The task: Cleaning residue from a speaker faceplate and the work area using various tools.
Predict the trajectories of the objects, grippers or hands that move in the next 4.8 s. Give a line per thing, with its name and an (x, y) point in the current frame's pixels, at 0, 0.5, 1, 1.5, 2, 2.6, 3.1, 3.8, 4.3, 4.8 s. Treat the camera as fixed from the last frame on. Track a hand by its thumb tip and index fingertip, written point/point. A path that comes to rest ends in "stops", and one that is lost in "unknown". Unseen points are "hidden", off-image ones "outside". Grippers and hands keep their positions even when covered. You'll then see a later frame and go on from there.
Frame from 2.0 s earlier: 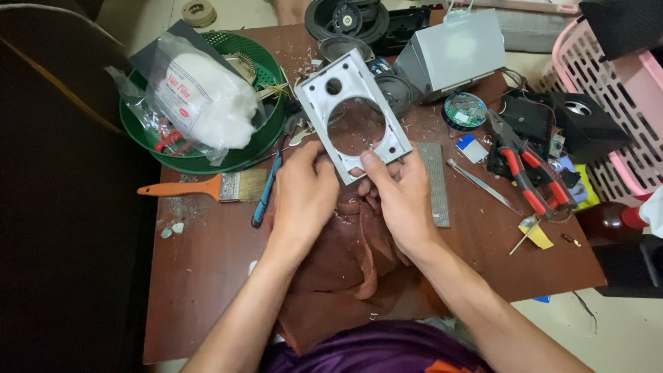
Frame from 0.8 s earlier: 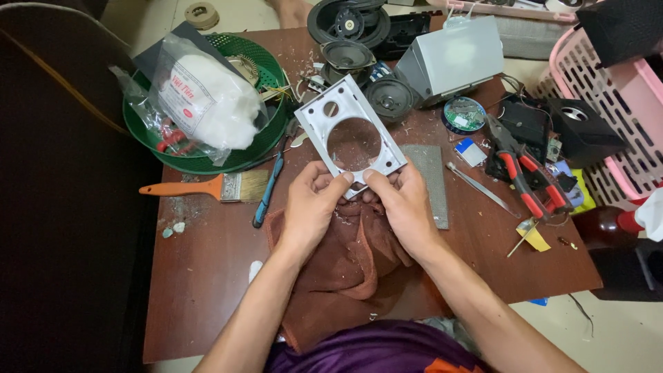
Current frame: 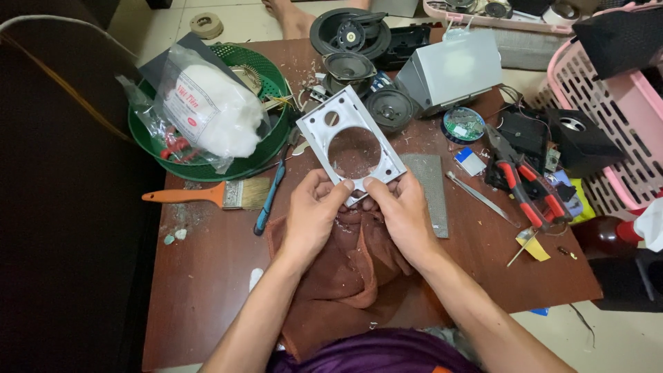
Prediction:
silver speaker faceplate: (351, 145) (351, 146) (351, 146) (350, 145) (349, 143) (329, 167) (334, 161) stops
gray rectangular panel: (430, 193) (430, 193) (430, 193) (430, 193) (430, 193) (418, 186) (419, 164) (412, 186) (404, 175) (511, 155)
left hand: (347, 184)/(344, 177) (347, 184)/(344, 180) (346, 185)/(345, 179) (346, 184)/(344, 179) (338, 176)/(340, 165) (329, 189)/(323, 182) (340, 195)/(325, 184) (340, 197)/(326, 186) (345, 199)/(329, 186) (346, 199)/(328, 187)
right hand: (369, 181)/(367, 175) (367, 181)/(366, 175) (369, 181)/(369, 174) (368, 181)/(367, 175) (390, 180)/(395, 163) (394, 204)/(435, 165) (410, 182)/(437, 149) (420, 172)/(437, 172) (393, 198)/(426, 158) (491, 167)/(548, 154)

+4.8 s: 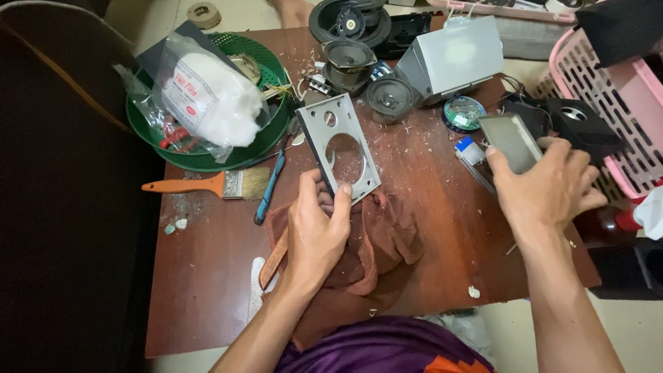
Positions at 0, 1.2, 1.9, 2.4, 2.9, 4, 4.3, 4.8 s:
silver speaker faceplate: (339, 150) (475, 162) (468, 183) (484, 181) stops
gray rectangular panel: (512, 145) hidden (527, 153) stops
brown cloth: (368, 249) (353, 241) (352, 189) (385, 173) (377, 182) (378, 152) (331, 151) (370, 133)
left hand: (346, 187)/(329, 175) (376, 289)/(360, 234) (326, 148)/(316, 135) (347, 180)/(336, 162) (349, 167)/(344, 148) (338, 129)/(332, 143) (290, 84)/(305, 76) (325, 125)/(339, 120)
right hand: (492, 158)/(549, 144) (469, 161)/(516, 144) (457, 180)/(505, 159) (402, 159)/(378, 157) (415, 135)/(370, 135) (421, 109)/(408, 100) (357, 167)/(375, 138) (453, 86)/(409, 70)

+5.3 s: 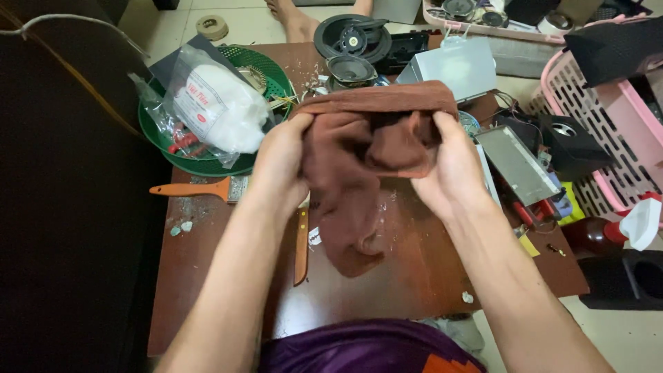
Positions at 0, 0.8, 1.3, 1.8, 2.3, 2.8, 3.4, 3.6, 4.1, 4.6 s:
silver speaker faceplate: (485, 176) (485, 176) (485, 176) (485, 176) (485, 176) (485, 176) (485, 176) (485, 176) (471, 163) (463, 161)
brown cloth: (363, 155) (359, 153) (336, 161) (353, 162) (374, 148) (486, 166) (497, 184) (487, 170) (514, 155) (508, 156)
wooden-handled knife: (304, 223) (304, 223) (304, 223) (304, 223) (307, 200) (309, 185) (312, 190) (315, 189) (314, 189) (396, 237)
left hand: (308, 110)/(332, 108) (291, 114)/(317, 108) (242, 105)/(288, 108) (357, 141)/(362, 138) (334, 119)/(362, 119) (321, 202)/(307, 190) (313, 208)/(303, 186) (315, 206)/(306, 185) (315, 205)/(306, 190) (390, 246)/(395, 238)
right hand: (436, 109)/(417, 94) (406, 123)/(382, 120) (417, 137)/(418, 138) (367, 134)/(370, 129) (368, 161)/(378, 117) (548, 91)/(489, 100) (477, 175)/(539, 159) (430, 210)/(515, 142) (470, 184)/(545, 144) (470, 183)/(533, 147)

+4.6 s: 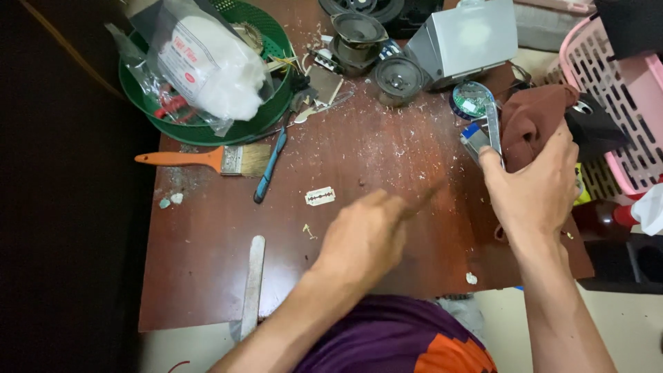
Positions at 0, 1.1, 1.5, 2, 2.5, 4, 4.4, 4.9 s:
silver speaker faceplate: (493, 130) (488, 137) (495, 136) (504, 130) (500, 130) (513, 126) (507, 132) (511, 134)
brown cloth: (530, 126) (529, 131) (537, 130) (547, 127) (542, 126) (558, 120) stops
wooden-handled knife: (406, 212) (381, 228) (401, 222) (416, 250) (403, 252) stops
razor blade: (320, 196) (332, 205) (406, 233) (416, 253) stops
blue toothbrush: (273, 157) (273, 157) (273, 157) (273, 157) (284, 156) (311, 270) stops
orange-handled paintbrush: (211, 160) (211, 160) (211, 160) (211, 160) (211, 160) (222, 156) (278, 173) (419, 195)
left hand: (399, 221)/(404, 213) (324, 212)/(315, 203) (390, 238)/(388, 232) (412, 269)/(409, 252) (279, 183)/(276, 171) (221, 171)/(223, 141) (289, 190)/(274, 146) (420, 210)/(426, 197)

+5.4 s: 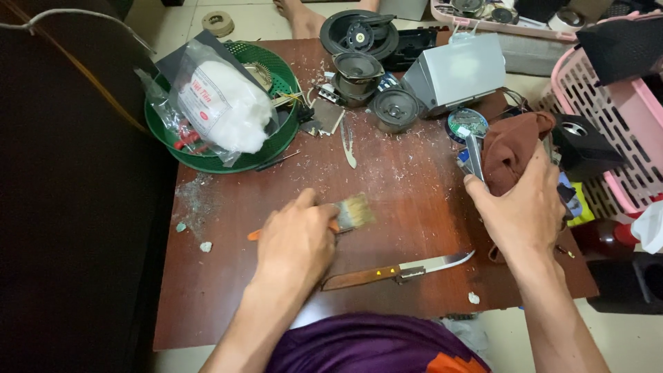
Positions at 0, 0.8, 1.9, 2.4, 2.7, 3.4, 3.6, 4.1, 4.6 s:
silver speaker faceplate: (474, 160) (467, 161) (457, 200) stops
gray rectangular panel: hidden (541, 146) (528, 172) stops
brown cloth: (512, 151) (503, 151) (491, 187) stops
wooden-handled knife: (396, 270) (396, 270) (396, 270) (396, 270) (414, 267) (416, 279) stops
blue toothbrush: (301, 280) (301, 280) (301, 280) (301, 280) (301, 280) (307, 312) (308, 313) (308, 313) (303, 307)
orange-handled paintbrush: (323, 221) (283, 211) (321, 180) (319, 187) (308, 182) (323, 195) (347, 213) (326, 202) (342, 227)
left hand: (326, 225)/(335, 215) (277, 228)/(292, 220) (308, 211)/(316, 198) (308, 196)/(326, 186) (330, 202)/(319, 182) (297, 191)/(321, 181) (334, 212)/(353, 199) (306, 193)/(330, 192) (332, 214)/(345, 216)
right hand: (468, 182)/(535, 139) (462, 182)/(533, 137) (426, 187)/(502, 133) (326, 286)/(322, 237) (322, 300)/(321, 249) (339, 309)/(340, 284) (334, 318)/(339, 292) (332, 320)/(342, 287) (323, 327)/(337, 303)

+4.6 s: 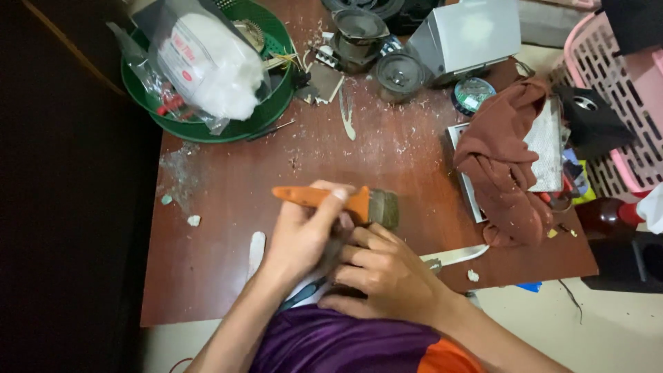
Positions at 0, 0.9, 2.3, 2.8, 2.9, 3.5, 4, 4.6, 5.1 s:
wooden-handled knife: (423, 261) (421, 262) (432, 266) (430, 264) (428, 264) (434, 264) (432, 265) (427, 262) (450, 258)
blue toothbrush: (307, 291) (307, 286) hidden hidden hidden hidden hidden hidden (337, 273)
orange-handled paintbrush: (344, 203) (228, 193) (382, 166) (416, 161) (398, 153) (404, 133) (429, 111) (423, 115) (384, 136)
left hand: (333, 190)/(347, 192) (237, 183)/(250, 193) (387, 164)/(379, 159) (415, 154)/(412, 145) (407, 160)/(406, 151) (413, 129)/(407, 124) (433, 109)/(429, 101) (431, 116)/(423, 102) (395, 139)/(386, 131)
right hand: (324, 306)/(338, 282) (327, 301)/(343, 290) (331, 304)/(332, 276) (328, 299)/(332, 273) (328, 301)/(332, 274) (331, 298)/(333, 272) (334, 296)/(329, 266) (328, 294)/(327, 261) (364, 249)/(372, 254)

